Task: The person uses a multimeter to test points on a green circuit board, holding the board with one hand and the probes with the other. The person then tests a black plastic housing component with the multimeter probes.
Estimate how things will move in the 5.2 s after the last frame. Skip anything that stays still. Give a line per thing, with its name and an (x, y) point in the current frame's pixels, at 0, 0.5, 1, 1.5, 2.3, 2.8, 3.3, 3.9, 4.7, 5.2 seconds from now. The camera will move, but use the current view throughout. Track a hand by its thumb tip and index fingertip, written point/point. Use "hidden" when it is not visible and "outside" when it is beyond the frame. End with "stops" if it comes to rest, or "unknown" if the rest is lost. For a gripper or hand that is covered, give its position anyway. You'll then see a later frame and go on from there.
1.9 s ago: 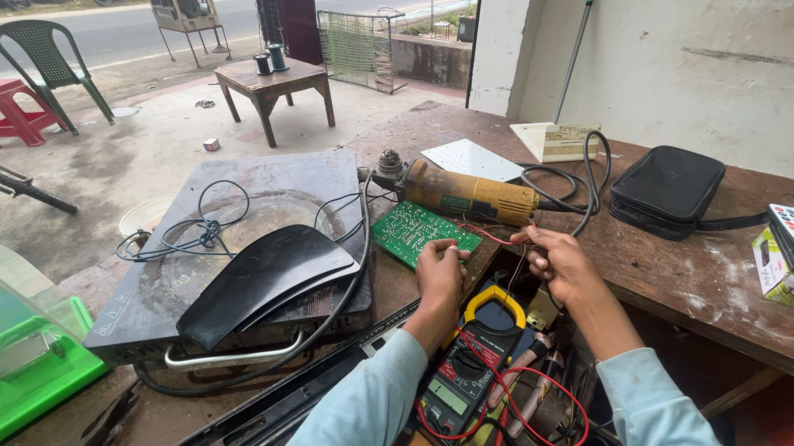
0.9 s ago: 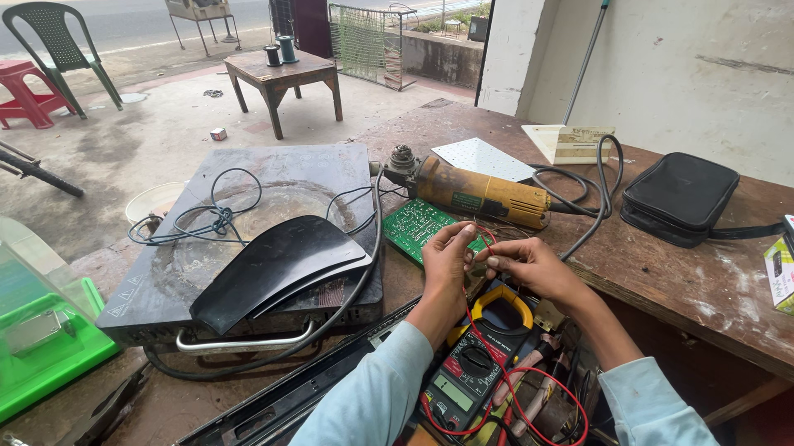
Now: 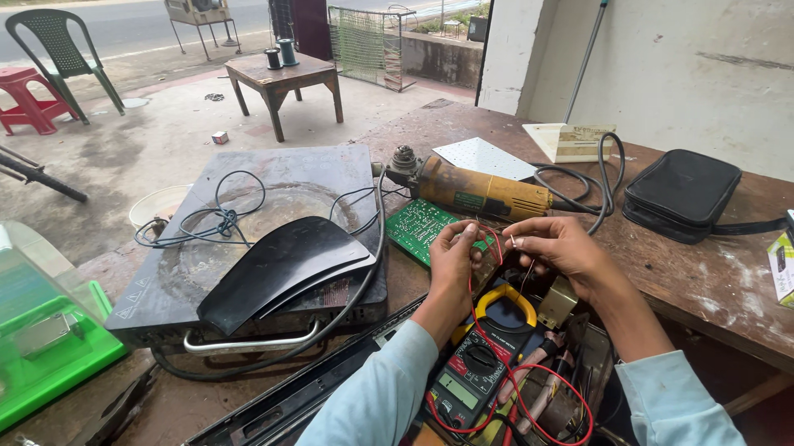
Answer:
left hand: (474, 226)/(476, 224) (478, 227)/(486, 219) (484, 226)/(484, 214) (482, 225)/(488, 224) (486, 221)/(484, 235) (480, 220)/(483, 236) (486, 223)/(483, 235) (490, 229)/(484, 236) (485, 232)/(486, 237) (491, 226)/(494, 228)
right hand: (517, 244)/(507, 237) (517, 228)/(500, 233) (488, 247)/(489, 244) (501, 236)/(499, 234) (497, 243)/(499, 239) (497, 240)/(498, 235) (497, 242)/(497, 236) (497, 242)/(499, 235) (494, 247)/(497, 238) (502, 239)/(502, 231)

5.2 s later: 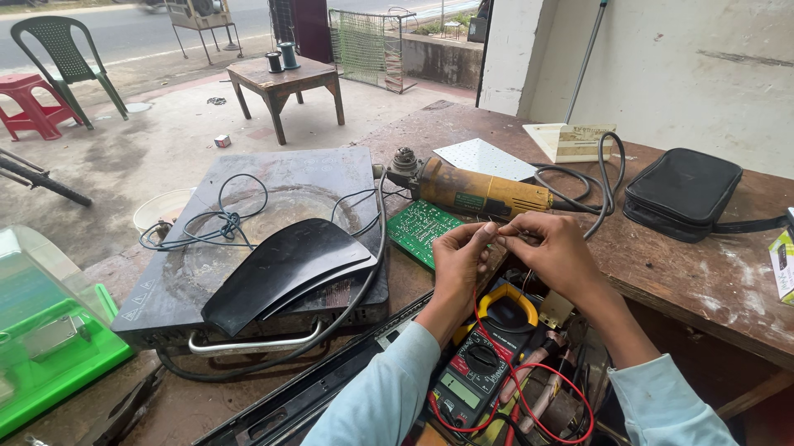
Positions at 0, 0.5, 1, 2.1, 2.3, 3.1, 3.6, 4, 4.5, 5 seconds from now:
left hand: (492, 226)/(495, 229) (490, 232)/(495, 226) (495, 232)/(498, 223) (498, 231)/(504, 219) (498, 232)/(504, 220) (495, 235)/(497, 226) (500, 230)/(503, 217) (503, 230)/(507, 224) (501, 232)/(504, 228) (460, 225)/(460, 223)
right hand: (503, 239)/(503, 231) (502, 236)/(500, 227) (509, 232)/(503, 223) (513, 231)/(508, 221) (513, 231)/(509, 222) (510, 237)/(508, 225) (511, 232)/(510, 222) (512, 232)/(512, 230) (524, 229)/(526, 212) (509, 225)/(503, 220)

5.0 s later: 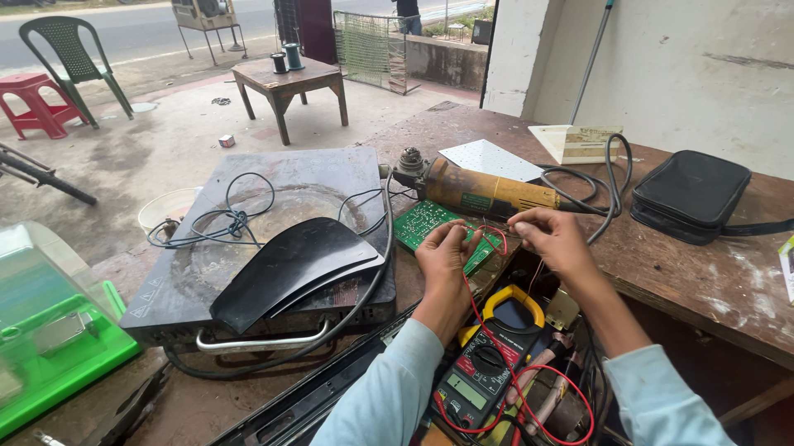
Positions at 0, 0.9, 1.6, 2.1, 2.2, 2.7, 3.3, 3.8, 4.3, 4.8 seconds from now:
thin black multimeter test lead: (537, 270) (498, 268) (499, 268) (499, 266) (498, 265) (496, 264) stops
right hand: (514, 226)/(508, 222) (493, 237)/(491, 231) (496, 241)/(490, 237) (496, 240)/(490, 234) (496, 241)/(490, 238) (493, 243)/(490, 240) (495, 240)/(490, 239) (489, 231)/(491, 227) (488, 236)/(484, 229) (487, 235)/(483, 231)

